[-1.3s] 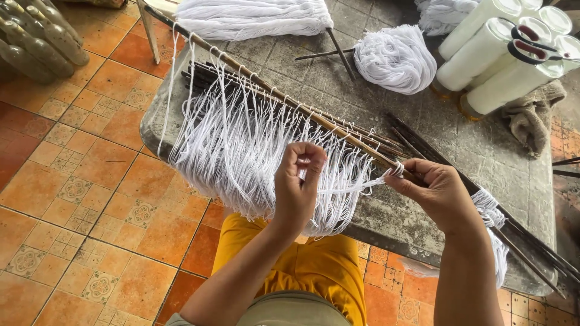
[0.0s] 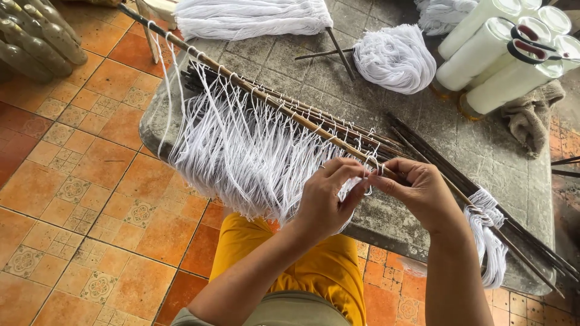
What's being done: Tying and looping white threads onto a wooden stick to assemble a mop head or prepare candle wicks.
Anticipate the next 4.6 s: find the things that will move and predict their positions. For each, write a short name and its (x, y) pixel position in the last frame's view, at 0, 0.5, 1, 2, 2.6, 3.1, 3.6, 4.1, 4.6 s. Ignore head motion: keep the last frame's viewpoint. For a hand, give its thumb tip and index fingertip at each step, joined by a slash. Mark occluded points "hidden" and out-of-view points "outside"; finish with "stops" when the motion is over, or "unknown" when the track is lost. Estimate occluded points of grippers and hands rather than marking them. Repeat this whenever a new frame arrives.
wooden stick with looped white threads: (290, 112) (290, 114) (280, 117) (284, 108) (281, 116) (299, 124) (301, 126) stops
left hand: (365, 181)/(368, 179) (336, 167)/(346, 171) (349, 172)/(353, 178) (307, 218)/(308, 214) (340, 193)/(337, 145) (258, 137)/(252, 110) (222, 131)/(199, 97) (211, 129)/(191, 94) (240, 138)/(230, 107)
right hand: (369, 182)/(371, 175) (370, 183)/(371, 176) (372, 178)/(370, 169) (442, 165)/(423, 166) (425, 170)/(408, 170) (434, 174)/(415, 181) (434, 175)/(415, 184) stops

